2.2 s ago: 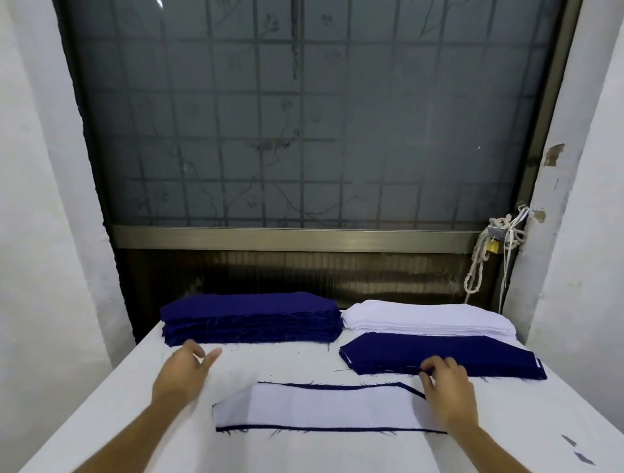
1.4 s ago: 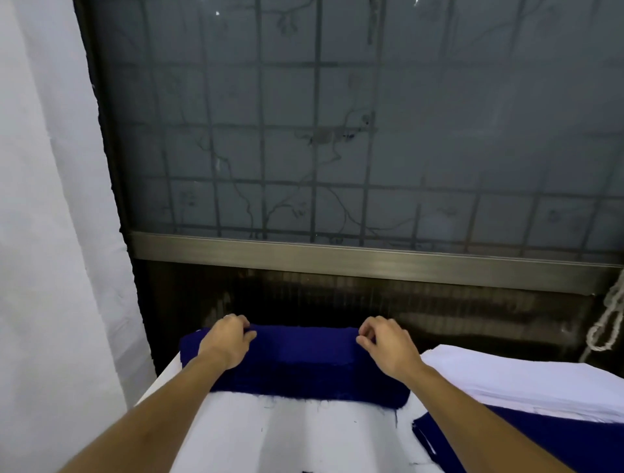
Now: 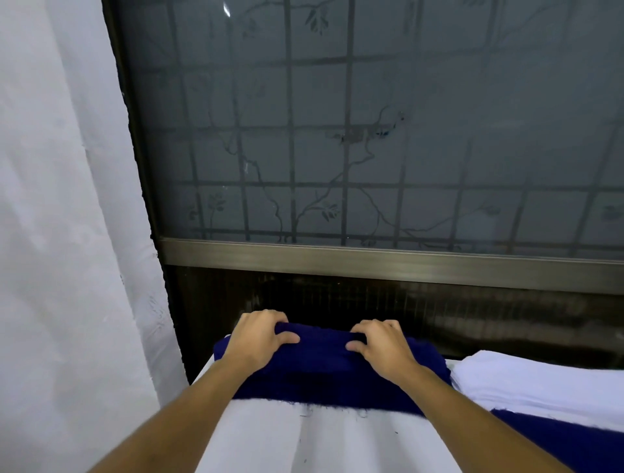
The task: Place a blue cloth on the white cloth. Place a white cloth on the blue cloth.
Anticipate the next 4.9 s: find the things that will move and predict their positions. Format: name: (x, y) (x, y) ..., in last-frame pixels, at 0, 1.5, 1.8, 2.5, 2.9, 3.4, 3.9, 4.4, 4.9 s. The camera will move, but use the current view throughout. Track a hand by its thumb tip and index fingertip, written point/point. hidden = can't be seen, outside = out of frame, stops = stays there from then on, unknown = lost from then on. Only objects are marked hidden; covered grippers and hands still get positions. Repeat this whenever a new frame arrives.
blue cloth piece: (322, 349) outside outside outside (517, 441) (567, 427) (561, 451) (558, 452) (603, 445)
left hand: (297, 334)/(292, 328) outside outside outside (415, 405)/(416, 426) (484, 389)/(480, 409) (468, 415)/(469, 434) (466, 418)/(463, 425) (387, 330)/(383, 331)
right hand: (347, 337)/(347, 325) outside outside outside outside outside outside outside (514, 356)/(506, 353)

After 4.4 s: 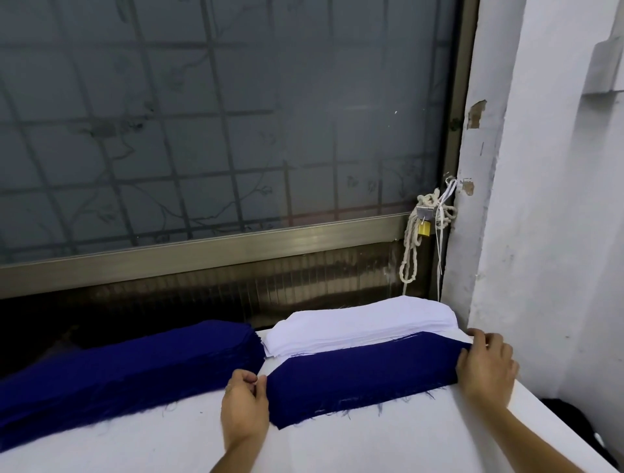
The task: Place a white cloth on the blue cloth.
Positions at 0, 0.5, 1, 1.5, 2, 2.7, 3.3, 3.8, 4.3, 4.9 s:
blue cloth piece: (132, 363) (132, 363) (135, 356) (129, 363) (121, 365) (146, 368) (236, 409) outside outside outside
left hand: (261, 375)/(257, 382) (171, 319)/(168, 321) (78, 366)/(73, 355) (73, 370)/(75, 363) (91, 369)/(94, 347) (19, 376)/(23, 375) (70, 442)/(65, 460) outside outside (222, 359)/(219, 356)
right hand: (473, 360)/(474, 342) (290, 311)/(285, 310) (171, 338)/(174, 331) (118, 354)/(117, 330) (94, 364)/(98, 354) (229, 334)/(229, 333) (336, 388)/(338, 394) (374, 451)/(370, 458) (389, 445)/(379, 447) (367, 354)/(363, 351)

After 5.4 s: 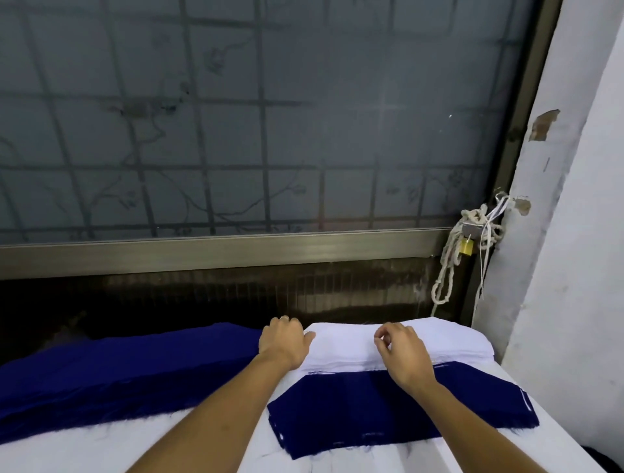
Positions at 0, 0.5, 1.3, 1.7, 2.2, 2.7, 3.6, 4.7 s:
white cloth piece: (380, 341) (378, 343) (344, 338) (292, 374) outside outside outside outside
white cloth piece: hidden hidden hidden (400, 404) (400, 404) (400, 404) (400, 404) (384, 338)
left hand: (310, 328)/(294, 330) (307, 325)/(300, 326) (267, 305)/(266, 312) (152, 361)/(151, 368) outside outside (204, 406)/(187, 418) (314, 330)/(309, 332)
right hand: (377, 335)/(376, 332) (369, 332)/(370, 326) (336, 324)/(340, 329) (350, 383)/(361, 382) outside outside (399, 427)/(393, 415) (388, 334)/(391, 329)

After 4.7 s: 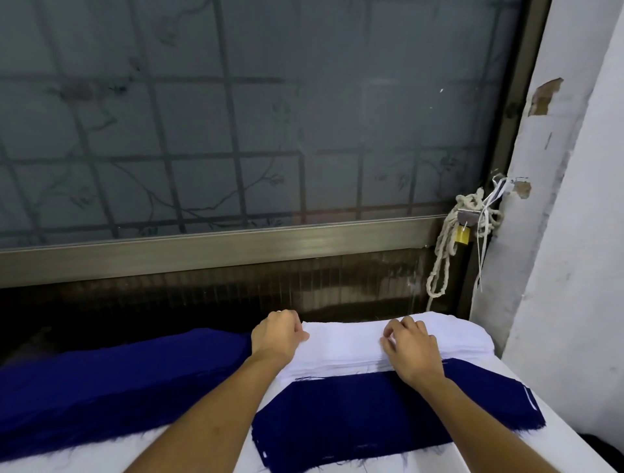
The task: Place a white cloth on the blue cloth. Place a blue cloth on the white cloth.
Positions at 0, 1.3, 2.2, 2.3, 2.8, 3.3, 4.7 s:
white cloth piece: (375, 340) (324, 346) outside outside outside outside outside
left hand: (301, 332)/(295, 334) (260, 310)/(250, 324) outside outside outside outside (73, 367)/(76, 357)
right hand: (381, 333)/(384, 327) (337, 329)/(341, 337) outside outside outside outside/(364, 464) (184, 355)/(188, 345)

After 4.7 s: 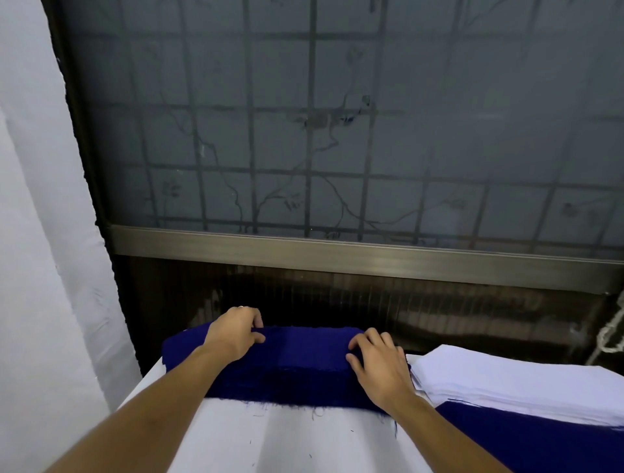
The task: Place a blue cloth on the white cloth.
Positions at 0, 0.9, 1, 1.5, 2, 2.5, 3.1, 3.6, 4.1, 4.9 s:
blue cloth piece: (295, 348) (290, 352) (290, 354) (332, 370) (395, 444) outside outside outside (485, 417) (504, 443)
left hand: (261, 336)/(263, 329) (284, 346)/(281, 341) (281, 345)/(278, 339) (261, 370)/(260, 359) (270, 436)/(256, 458) outside outside outside (416, 391)/(409, 410) (441, 411)/(435, 431)
right hand: (349, 349)/(349, 341) (291, 344)/(288, 328) (295, 343)/(295, 331) (425, 373)/(422, 368) outside/(549, 464) outside outside outside outside outside

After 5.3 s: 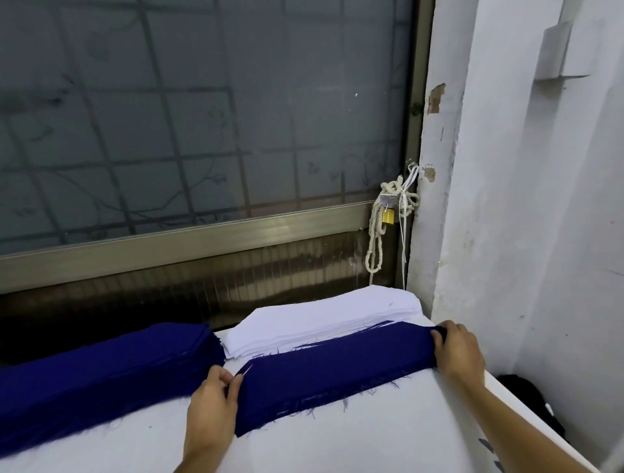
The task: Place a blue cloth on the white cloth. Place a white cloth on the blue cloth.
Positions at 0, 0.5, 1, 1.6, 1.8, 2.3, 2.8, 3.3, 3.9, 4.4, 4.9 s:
blue cloth piece: (339, 368) (328, 366) (351, 353) stops
blue cloth piece: (105, 368) (105, 368) (105, 368) (98, 366) (103, 366) (93, 369) (98, 366) (108, 362) (168, 406) outside outside
left hand: (237, 376)/(232, 388) (231, 367)/(225, 375) (122, 352)/(114, 356) (14, 380)/(13, 365) (27, 383)/(18, 385) (15, 392)/(16, 388) (35, 361)/(37, 353) outside outside outside outside
right hand: (442, 332)/(440, 333) (424, 333)/(418, 318) (242, 324)/(240, 330) (132, 345)/(136, 343) (123, 349)/(130, 339) (81, 352)/(75, 338) (86, 348)/(89, 341) (167, 326)/(173, 320) (267, 372)/(272, 378) (329, 463)/outside (349, 454)/(341, 463)

